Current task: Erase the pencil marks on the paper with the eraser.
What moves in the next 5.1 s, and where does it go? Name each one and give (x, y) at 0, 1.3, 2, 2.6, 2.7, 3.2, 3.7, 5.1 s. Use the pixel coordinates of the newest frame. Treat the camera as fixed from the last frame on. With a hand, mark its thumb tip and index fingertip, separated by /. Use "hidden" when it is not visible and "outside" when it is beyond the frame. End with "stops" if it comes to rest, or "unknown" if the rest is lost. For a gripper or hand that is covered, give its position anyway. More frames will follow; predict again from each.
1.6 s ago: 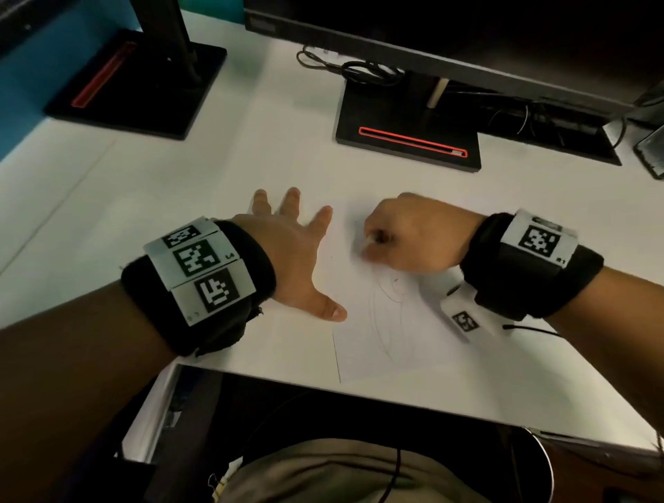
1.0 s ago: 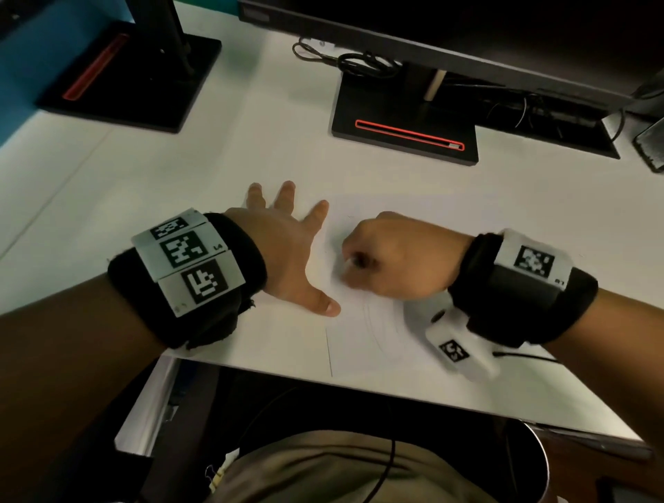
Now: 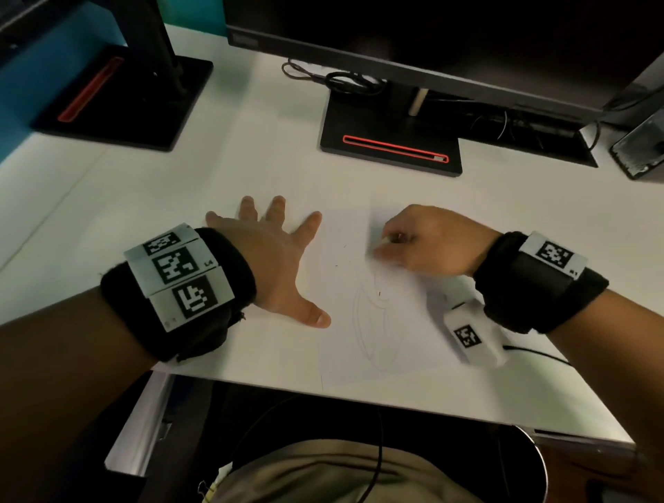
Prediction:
small white eraser: (380, 245) hidden hidden hidden hidden (390, 276) (391, 299) (360, 286)
left hand: (330, 321)/(317, 211) (358, 344)/(354, 233) (358, 343)/(354, 231) (357, 343)/(353, 231) (357, 344)/(354, 232) (358, 342)/(353, 231) (358, 342)/(353, 230) (361, 337)/(352, 227)
right hand: (375, 247)/(405, 259) (368, 237)/(394, 248) (375, 269)/(401, 278) (382, 272)/(407, 279) (372, 293)/(397, 302) (388, 280)/(408, 288) (389, 302)/(407, 310) (357, 290)/(375, 300)

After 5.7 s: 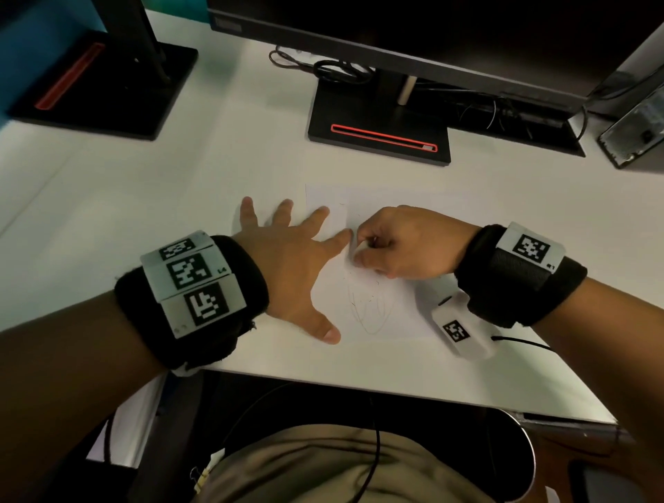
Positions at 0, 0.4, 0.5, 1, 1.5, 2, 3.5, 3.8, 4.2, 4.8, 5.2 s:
small white eraser: (360, 248) (353, 248) (347, 270) (358, 289) (372, 275) (365, 311) (389, 297) (374, 304) (373, 296) (404, 256) (402, 276)
right hand: (355, 252)/(374, 265) (351, 251)/(361, 262) (347, 270)/(356, 281) (354, 296)/(372, 304) (369, 279)/(392, 286) (365, 313)/(385, 321) (383, 301)/(409, 310) (374, 305)/(402, 312) (373, 300)/(403, 304) (396, 262)/(425, 269) (399, 282)/(425, 287)

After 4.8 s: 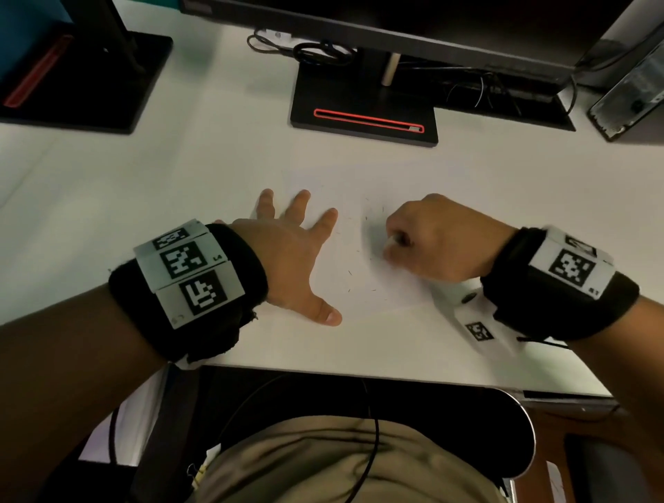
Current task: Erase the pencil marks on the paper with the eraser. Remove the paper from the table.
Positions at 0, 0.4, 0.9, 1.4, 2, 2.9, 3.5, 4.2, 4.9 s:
white paper sheet: (390, 236) (390, 236) (390, 236) (390, 236) (390, 236) (390, 236) (416, 239) (487, 107) (515, 93)
small white eraser: (391, 242) (390, 262) (388, 253) (393, 225) (371, 220) (423, 212) (523, 234) (605, 87) outside
left hand: (338, 322)/(331, 211) (337, 324)/(331, 213) (338, 326)/(331, 213) (340, 323)/(331, 211) (339, 325)/(330, 214) (335, 321)/(329, 216) (346, 213)/(342, 173) (390, 14)/outside outside
right hand: (384, 248)/(413, 253) (388, 268)/(414, 271) (382, 261)/(406, 265) (386, 232)/(414, 235) (366, 229)/(392, 234) (419, 219)/(437, 234) (516, 239)/(517, 253) (596, 95)/(581, 96) (650, 104)/(647, 90)

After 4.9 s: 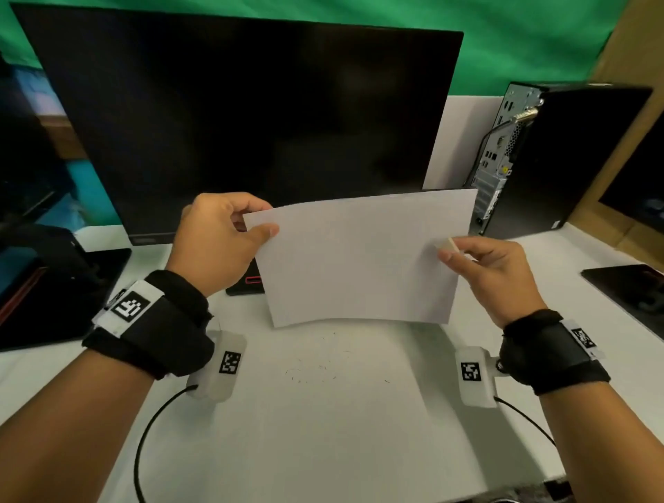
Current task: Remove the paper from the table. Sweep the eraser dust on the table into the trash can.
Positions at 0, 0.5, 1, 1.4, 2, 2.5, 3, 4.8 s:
white paper sheet: (360, 259) (243, 282) (106, 349) (115, 349) stops
small white eraser: (448, 246) (298, 241) (119, 350) stops
left hand: (274, 223)/(274, 210) (154, 260)/(160, 250) outside (74, 365)/(33, 332) unknown
right hand: (439, 252)/(433, 245) (297, 239)/(312, 248) (123, 353)/(137, 352) (163, 323)/(173, 329) unknown

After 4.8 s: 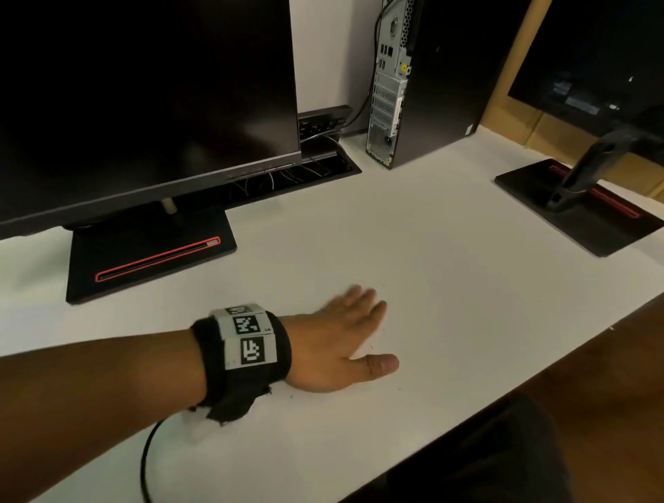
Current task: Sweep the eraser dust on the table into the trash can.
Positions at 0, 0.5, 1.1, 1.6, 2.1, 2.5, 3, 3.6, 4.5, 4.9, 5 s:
dark eraser dust: hidden hidden (363, 318) (359, 311) (355, 304) (355, 304) (362, 308) (371, 312) hidden hidden hidden

